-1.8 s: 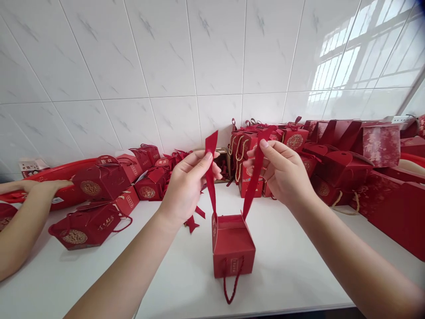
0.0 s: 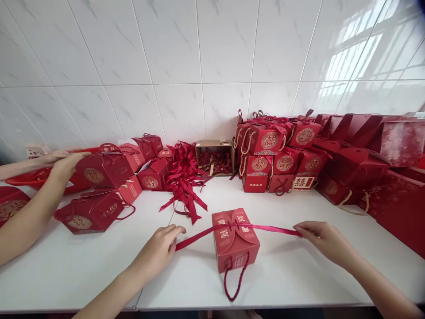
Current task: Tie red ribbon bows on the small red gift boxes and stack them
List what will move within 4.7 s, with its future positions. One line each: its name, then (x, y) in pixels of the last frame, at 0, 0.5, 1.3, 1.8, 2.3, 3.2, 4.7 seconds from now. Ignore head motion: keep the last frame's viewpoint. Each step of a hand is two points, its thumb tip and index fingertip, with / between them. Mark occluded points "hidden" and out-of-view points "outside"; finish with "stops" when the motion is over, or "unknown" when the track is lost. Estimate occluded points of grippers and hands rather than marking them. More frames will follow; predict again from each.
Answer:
small red gift box with double-happiness label: (235, 239) (236, 239) (234, 237) (239, 244) (241, 247) (240, 242) hidden
left hand: (174, 238)/(185, 235) (223, 227)/(217, 222) (210, 234)/(208, 240) (228, 222)/(239, 225) (235, 232)/(243, 238) (230, 231)/(218, 232) (204, 214)/(202, 197)
right hand: (296, 225)/(294, 228) (245, 242)/(236, 211) (261, 228)/(266, 239) (235, 225)/(235, 231) (247, 235)/(248, 234) (264, 233)/(265, 232) unknown

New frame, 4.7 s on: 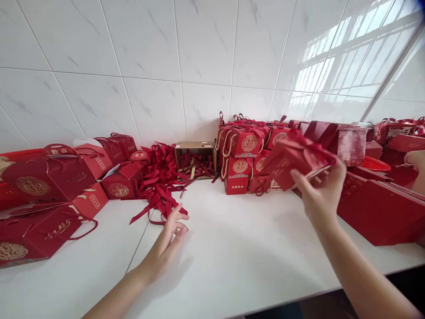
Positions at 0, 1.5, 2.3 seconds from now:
left hand: (182, 225)/(181, 205) (191, 235)/(194, 218) (191, 238)/(192, 218)

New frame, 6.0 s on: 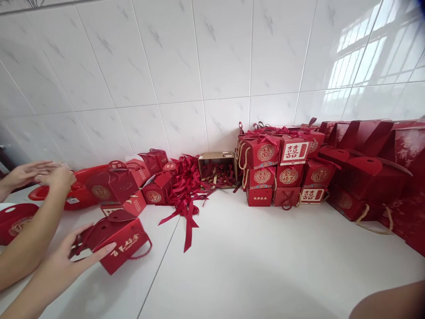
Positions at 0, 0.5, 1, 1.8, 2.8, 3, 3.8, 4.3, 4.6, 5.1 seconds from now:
red satin ribbon: hidden (280, 237) (263, 232) (255, 234) (243, 190) (239, 203) (230, 241) (230, 238) (228, 232) (225, 228)

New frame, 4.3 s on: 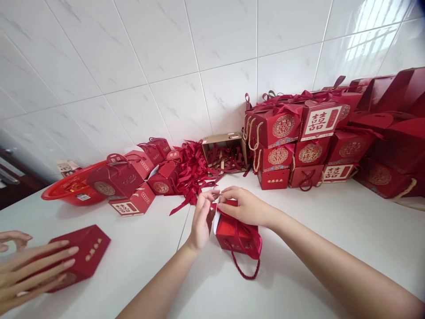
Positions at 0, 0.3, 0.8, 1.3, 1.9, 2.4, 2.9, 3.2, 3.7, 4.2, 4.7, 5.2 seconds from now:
small red gift box with gold calligraphy: (237, 230) (237, 230) (239, 229) (251, 243) (252, 245) (252, 245) (252, 245) (252, 245) (252, 245) (248, 258) (246, 263) (253, 270)
red satin ribbon: (246, 229) (243, 222) (239, 217) (249, 227) (248, 226) (249, 227) (247, 224) (246, 224) (246, 234) (245, 236) (247, 240) (252, 233)
left hand: (210, 200)/(215, 203) (217, 201)/(215, 208) (224, 204)/(221, 215) (220, 226)/(206, 239) (216, 229)/(207, 234) (215, 228)/(210, 232) unknown
right hand: (219, 206)/(221, 214) (226, 196)/(226, 200) (251, 208)/(266, 223) (271, 215)/(283, 217) (274, 216)/(298, 219) (276, 218)/(285, 223) (282, 221)/(283, 238) (310, 188)/(304, 189) (299, 170)/(292, 168) (274, 145)/(267, 155) (291, 135)/(282, 148) (276, 136)/(272, 144)

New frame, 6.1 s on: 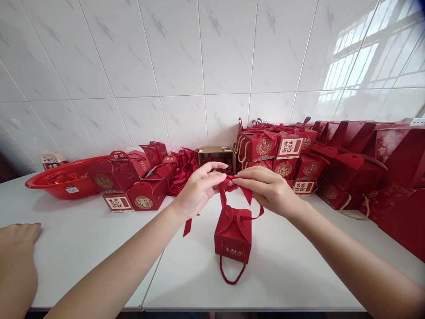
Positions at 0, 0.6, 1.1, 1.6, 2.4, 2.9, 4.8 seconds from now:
small red gift box with gold calligraphy: (234, 235) (229, 230) (231, 230) (230, 235) (232, 244) (232, 244) hidden
red satin ribbon: (230, 183) (231, 219) (232, 219) (228, 222) (230, 226) (230, 223) hidden
left hand: (226, 174)/(227, 166) (177, 224)/(184, 222) (223, 219)/(214, 219) (211, 236)/(208, 238) (226, 231)/(235, 232) (230, 233)/(231, 230) (217, 215)/(212, 205)
right hand: (246, 186)/(231, 185) (296, 219)/(296, 222) (242, 215)/(248, 219) (256, 217)/(260, 227) (234, 231)/(243, 232) (236, 233)/(239, 232) unknown

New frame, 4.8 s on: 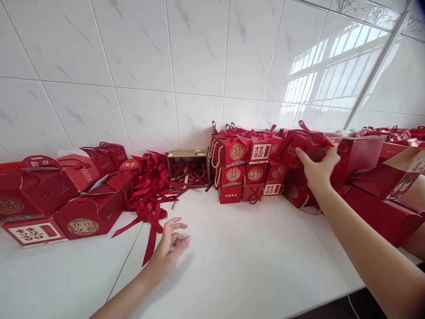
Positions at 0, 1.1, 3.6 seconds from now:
small red gift box with gold emblem: (90, 215) (90, 215) (171, 202)
red satin ribbon: (153, 232) (153, 236) (306, 208)
left hand: (187, 234)/(181, 221) (155, 228)/(147, 228) (163, 213)/(155, 190)

